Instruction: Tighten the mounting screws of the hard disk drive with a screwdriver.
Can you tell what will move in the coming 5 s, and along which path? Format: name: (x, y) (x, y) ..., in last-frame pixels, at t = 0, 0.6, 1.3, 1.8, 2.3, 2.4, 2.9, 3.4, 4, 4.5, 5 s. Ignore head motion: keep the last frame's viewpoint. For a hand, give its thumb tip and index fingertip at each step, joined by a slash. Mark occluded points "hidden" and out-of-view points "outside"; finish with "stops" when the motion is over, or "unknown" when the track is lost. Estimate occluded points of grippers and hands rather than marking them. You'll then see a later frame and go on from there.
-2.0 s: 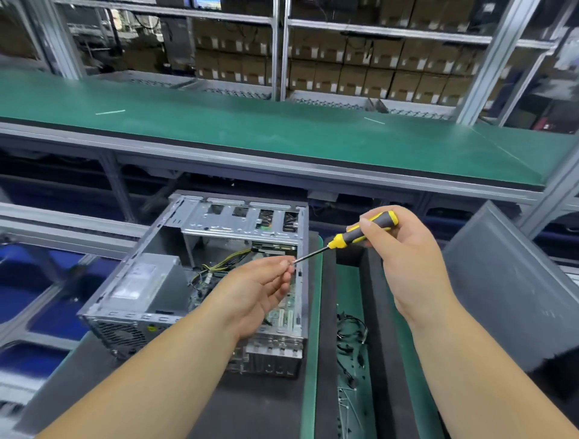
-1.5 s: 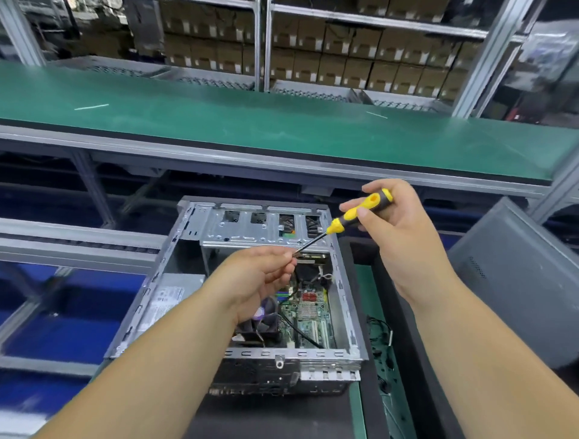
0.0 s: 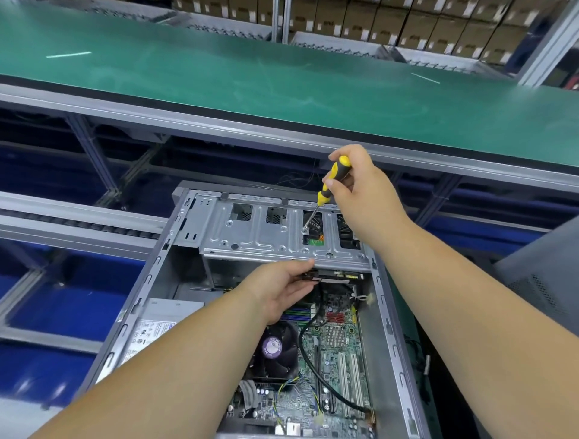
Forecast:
yellow and black screwdriver: (329, 186) (327, 187) (318, 187) (319, 186) (317, 187) stops
right hand: (331, 179)/(331, 160) (327, 180)/(325, 160) (308, 164)/(302, 159) (338, 143)/(309, 152) (329, 150)/(310, 158) (314, 157)/(315, 159) (307, 158)/(315, 157) (316, 152)/(310, 156) (330, 151)/(304, 157) stops

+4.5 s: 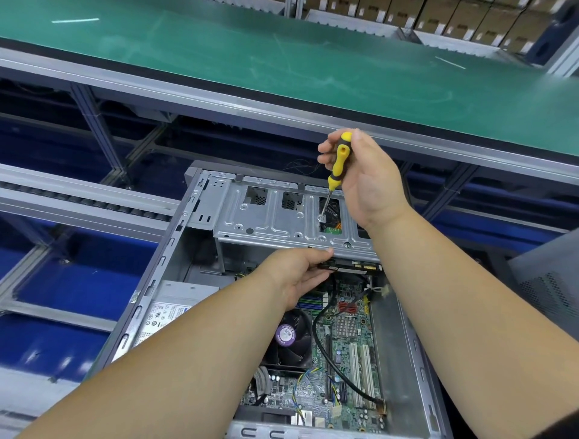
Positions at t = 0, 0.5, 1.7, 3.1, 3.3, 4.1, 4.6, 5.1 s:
yellow and black screwdriver: (337, 173) (337, 173) (337, 172) (569, 283) outside outside outside outside
small silver screw: (322, 217) (322, 217) (321, 218) (338, 229) (338, 229) hidden hidden hidden
left hand: (335, 253)/(326, 254) (336, 253)/(327, 253) (337, 254)/(328, 254) (432, 288)/(440, 312) (538, 340)/(548, 362) outside outside outside
right hand: (353, 136)/(329, 141) (354, 137)/(330, 139) (342, 148)/(332, 142) outside outside (504, 429)/(509, 429) outside/(472, 438) (502, 423)/(505, 423)

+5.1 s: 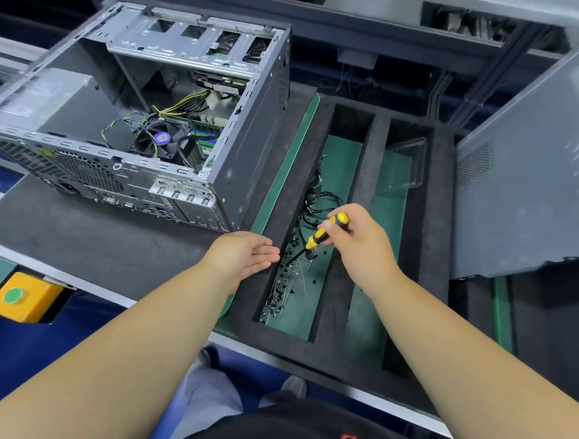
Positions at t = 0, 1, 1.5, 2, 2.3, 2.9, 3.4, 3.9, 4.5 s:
yellow and black screwdriver: (319, 236) (374, 213) (356, 222) (295, 270) (280, 281) (312, 236) (376, 153) (387, 48) outside
small silver screw: hidden hidden hidden hidden hidden (282, 274) (309, 203) (287, 115) (185, 44)
left hand: (263, 238)/(271, 243) (309, 252)/(307, 249) (293, 239)/(309, 269) (258, 244)/(267, 254) (255, 247)/(266, 253) (263, 244)/(276, 249) (300, 207)/(313, 202) (291, 125)/(291, 127) (202, 62)/(201, 61)
right hand: (327, 223)/(328, 222) (402, 195)/(394, 202) (374, 204)/(370, 208) (294, 257)/(298, 256) (277, 272)/(282, 268) (315, 219)/(316, 219) (404, 123)/(394, 126) outside/(423, 2) outside

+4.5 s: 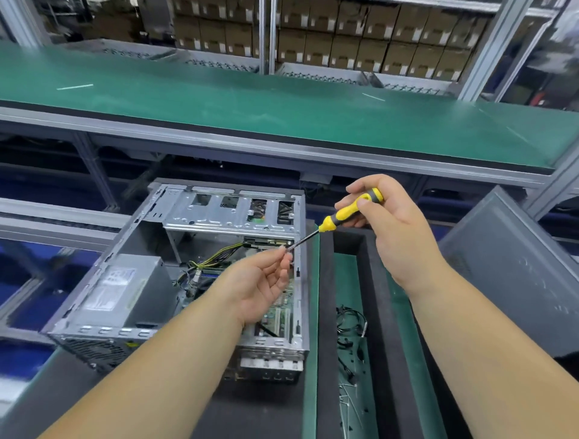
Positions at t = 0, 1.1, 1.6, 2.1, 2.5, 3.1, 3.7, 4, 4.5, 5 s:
yellow and black screwdriver: (339, 217) (306, 184) (304, 189) (299, 187) (298, 188) (297, 187) (294, 189) stops
small silver screw: (288, 250) (287, 219) stops
left hand: (288, 252)/(290, 253) (283, 224)/(291, 221) (285, 225)/(294, 225) (286, 228)/(293, 224) (294, 227)/(292, 225) (285, 226)/(293, 224) stops
right hand: (364, 199)/(349, 191) (306, 177)/(310, 162) (301, 182)/(305, 167) (287, 183)/(310, 174) (300, 166)/(297, 161) (308, 159)/(290, 159) (293, 165)/(296, 165) (304, 162)/(288, 165) (304, 162)/(287, 165) (289, 166)/(290, 170)

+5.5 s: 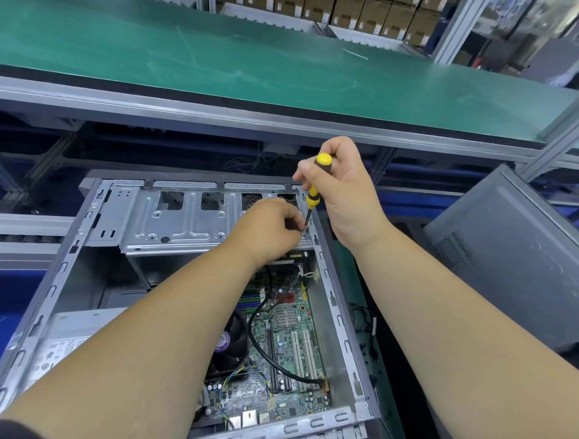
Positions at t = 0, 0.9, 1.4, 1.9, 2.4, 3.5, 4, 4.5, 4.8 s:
right hand: (304, 164)/(317, 162) (299, 165)/(298, 167) (301, 163)/(299, 167) (305, 164)/(310, 164) (310, 159)/(314, 161) (328, 151)/(311, 150) (319, 153)/(311, 154) (322, 153)/(314, 156) (312, 160)/(314, 161)

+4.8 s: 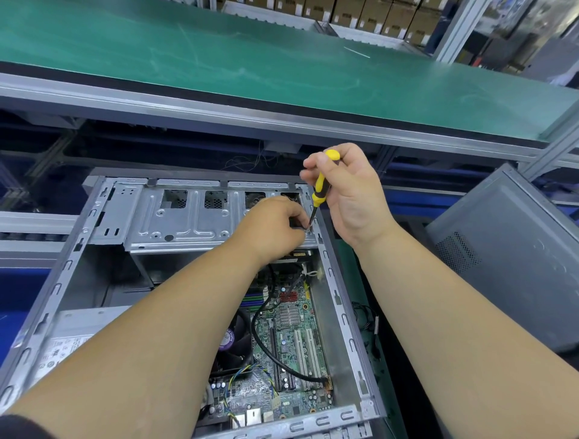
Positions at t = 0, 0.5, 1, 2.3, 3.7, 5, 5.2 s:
yellow and black screwdriver: (321, 189) (323, 189) (327, 189) (322, 187) (488, 249) (423, 413) (417, 418)
left hand: (298, 231)/(309, 228) (298, 232)/(309, 228) (299, 232)/(311, 228) (298, 232)/(309, 228) (325, 227)/(331, 223) (373, 437)/(387, 425) outside/(389, 428)
right hand: (317, 158)/(319, 159) (320, 156)/(322, 160) (324, 158)/(330, 159) (336, 155)/(313, 158) (523, 233)/(522, 233) (419, 400)/(425, 398) (415, 409)/(420, 405)

